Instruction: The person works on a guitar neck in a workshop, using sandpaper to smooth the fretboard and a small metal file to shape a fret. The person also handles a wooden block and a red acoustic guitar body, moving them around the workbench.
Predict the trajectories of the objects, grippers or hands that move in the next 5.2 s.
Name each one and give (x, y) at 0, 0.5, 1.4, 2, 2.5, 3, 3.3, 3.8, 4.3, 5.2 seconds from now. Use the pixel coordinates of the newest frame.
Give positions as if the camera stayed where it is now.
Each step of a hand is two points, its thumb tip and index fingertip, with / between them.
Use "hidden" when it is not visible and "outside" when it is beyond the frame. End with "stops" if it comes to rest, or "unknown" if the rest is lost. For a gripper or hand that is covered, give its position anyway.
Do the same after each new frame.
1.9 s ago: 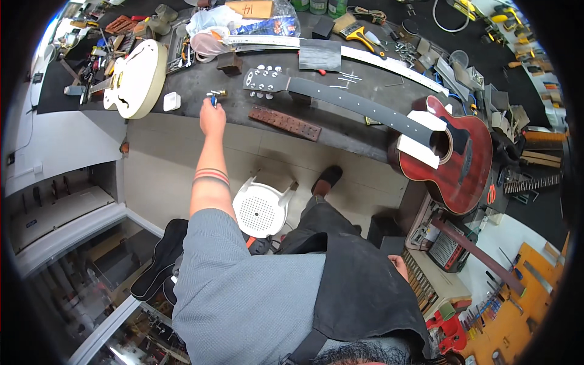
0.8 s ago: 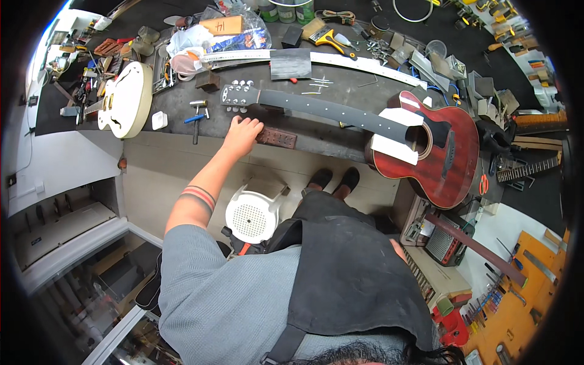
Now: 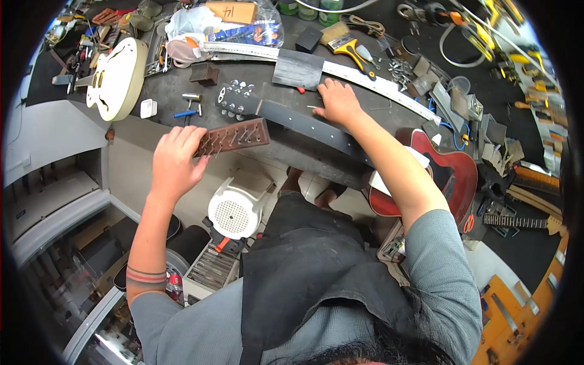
wooden fret holder with holes: (225, 139) (235, 71) (228, 64) (222, 66) (244, 59) (373, 102) (377, 110) (360, 110) stops
bunch of metal fret wires: (318, 108) (330, 90) (327, 94) (326, 91) (417, 118) (491, 210) (504, 217) hidden hidden hidden
gray sandpaper sheet: (297, 70) (297, 70) (297, 70) (297, 70) (297, 70) (297, 70) (297, 70) (297, 70) (299, 84) hidden
left hand: (204, 158)/(203, 132) (205, 92)/(212, 62) (202, 86)/(207, 58) (199, 89)/(201, 62) (216, 82)/(222, 55) (347, 104)/(352, 91) (356, 110)/(363, 97) (338, 112)/(348, 97) (289, 73)/(300, 52) (359, 43)/(367, 24)
right hand: (319, 109)/(322, 91) (338, 108)/(337, 98) (340, 102)/(342, 99) (341, 102)/(343, 98) (418, 119)/(413, 122) (495, 205)/(492, 208) (508, 216)/(506, 215) (491, 199)/(487, 201) (385, 268)/(384, 266) (319, 272)/(315, 269)

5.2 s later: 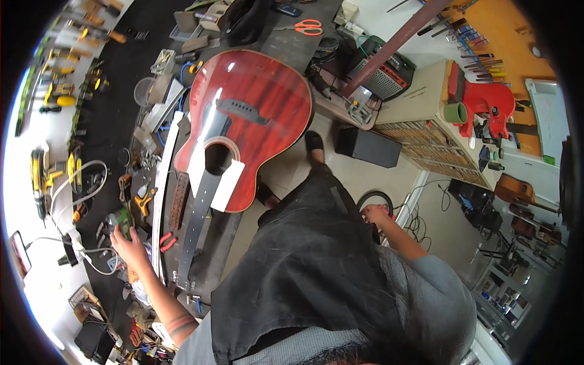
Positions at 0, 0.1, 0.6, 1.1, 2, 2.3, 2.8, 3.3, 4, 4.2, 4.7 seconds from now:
dark brown wooden board: hidden hidden hidden (339, 46) (326, 60) (328, 58) (328, 65) (325, 60) (321, 59) (324, 60) (322, 65)
black trim router: (324, 52) (324, 52) (331, 44) (328, 57) (326, 81) (325, 82) (337, 80) stops
left hand: (129, 229)/(117, 225) (136, 215)/(127, 208) (342, 57)/(330, 39) (334, 65)/(320, 50) (313, 60)/(295, 58) (320, 58)/(304, 59) (313, 58)/(295, 58) (310, 51)/(300, 60) (287, 54)/(280, 60) (292, 57)/(285, 62) (272, 78)/(267, 82)
right hand: (364, 213)/(361, 216) (368, 200)/(366, 200) (351, 132)/(349, 131) (355, 72)/(351, 69) (329, 74)/(331, 63) (331, 75)/(333, 68) (352, 99)/(348, 94) (337, 100)/(334, 100) (332, 85)/(337, 69) (334, 85)/(337, 70) (336, 85)/(333, 73)

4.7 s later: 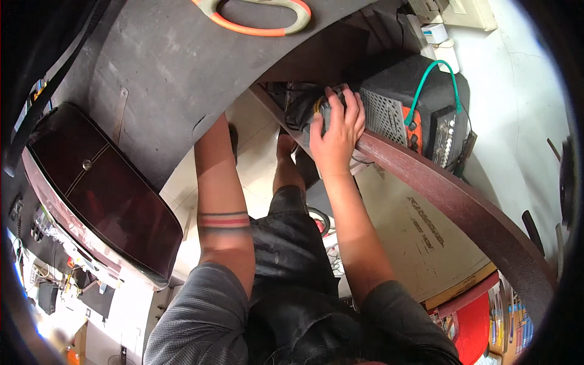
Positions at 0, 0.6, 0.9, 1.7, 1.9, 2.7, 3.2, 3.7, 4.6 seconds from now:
dark brown wooden board: (319, 59) (337, 64) (290, 111) (222, 191) (224, 226) (130, 257) (126, 250) (129, 243) (128, 244)
black trim router: (319, 108) (332, 105) (309, 98) hidden hidden hidden hidden hidden hidden
left hand: (194, 58)/(199, 51) (169, 130)/(178, 116) (181, 187)/(187, 173) (199, 221)/(200, 210) (195, 250)/(198, 241) (137, 271)/(135, 261) (126, 264)/(127, 255) (116, 247)/(119, 246) (115, 251)/(120, 250)
right hand: (319, 116)/(329, 91) (332, 115)/(342, 91) (306, 89)/(311, 63) (270, 145)/(272, 123) (256, 191)/(280, 180) (136, 245)/(124, 231) (125, 232)/(126, 224) (122, 222)/(127, 216) (129, 228)/(130, 213)

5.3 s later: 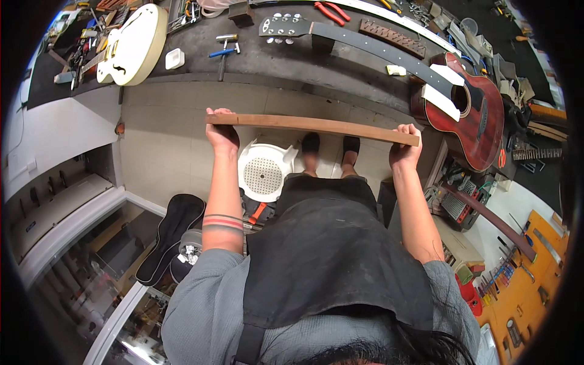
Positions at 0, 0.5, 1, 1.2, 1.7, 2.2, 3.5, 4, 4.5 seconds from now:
dark brown wooden board: (312, 126) (312, 128) (311, 123) (310, 111) (314, 93) (306, 100) (313, 87) (313, 75) (315, 66)
red acoustic guitar: (452, 94) (452, 94) (452, 94) (452, 94) (452, 94) (452, 94) (456, 97) (455, 97) (447, 111)
left hand: (205, 111)/(222, 115) (199, 109)/(215, 120) (200, 105)/(215, 115) (204, 94)/(218, 89) (242, 69)/(233, 75) (241, 74)/(230, 85) (242, 77)/(238, 75) (235, 64)/(233, 56) (260, 64)/(264, 43)
right hand: (413, 123)/(410, 135) (419, 124)/(415, 134) (413, 121)/(411, 131) (407, 114)/(400, 109) (383, 94)/(395, 98) (376, 84)/(380, 70) (323, 76)/(326, 55) (319, 75)/(326, 52) (402, 75)/(395, 62)

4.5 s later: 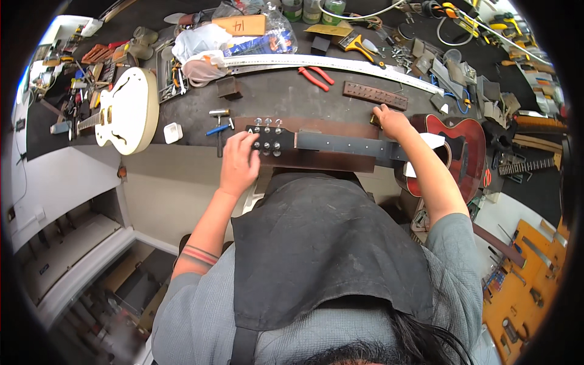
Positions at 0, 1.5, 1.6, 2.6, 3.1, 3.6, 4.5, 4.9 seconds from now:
wooden neck rest block: (229, 88) (206, 108) (214, 141) (308, 155) (313, 163) (311, 162) (310, 154) (311, 155)
small yellowish box: (376, 120) (305, 94) stops
left hand: (255, 153)/(256, 134) (216, 114)/(194, 101) (221, 148)/(197, 131) (308, 151)/(308, 145) (306, 155)/(308, 153) (322, 164)/(301, 158) (320, 158)/(299, 144) (321, 152)/(297, 138)
right hand: (385, 125)/(378, 112) (341, 152)/(332, 130) (342, 151)/(335, 128) (339, 154)/(332, 135) (332, 160)/(325, 140) (332, 160)/(327, 142) (338, 156)/(334, 137) (334, 156)/(331, 138)

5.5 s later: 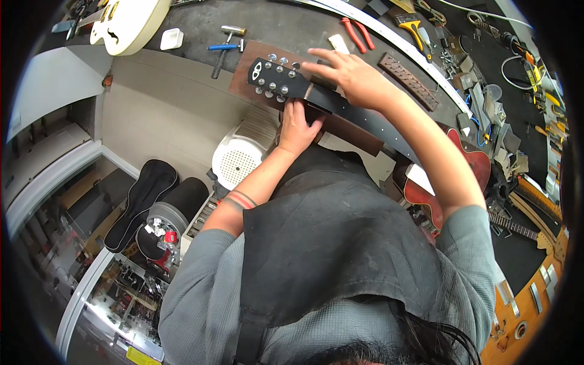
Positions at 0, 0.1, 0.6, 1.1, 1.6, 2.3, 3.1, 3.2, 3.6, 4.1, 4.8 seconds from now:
dark brown wooden board: (310, 99) (310, 99) (310, 99) (319, 87) (334, 88) (347, 90) (349, 92) (344, 91) stops
red acoustic guitar: (433, 178) (433, 178) (433, 178) (442, 165) (443, 159) (448, 159) stops
wooden neck rest block: (315, 112) (330, 78) stops
padded wooden neck rest block: (323, 80) (323, 79) (325, 27) (330, 22) stops
left hand: (322, 119)/(305, 94) (310, 125)/(298, 100) (266, 110)/(255, 82) (259, 105)/(247, 65) (281, 102)/(270, 69) (279, 99)/(270, 77) (257, 86)/(246, 83) (264, 84)/(258, 89) (263, 79)/(266, 82) (261, 79)/(264, 80) (253, 79)/(255, 83)
right hand: (340, 80)/(312, 67) (337, 79)/(311, 72) (346, 61)/(349, 35) (328, 111)/(335, 86) (324, 98)/(332, 72) (328, 98)/(337, 77) (346, 97)/(361, 73) (394, 98)/(403, 89) (400, 142)/(408, 127) stops

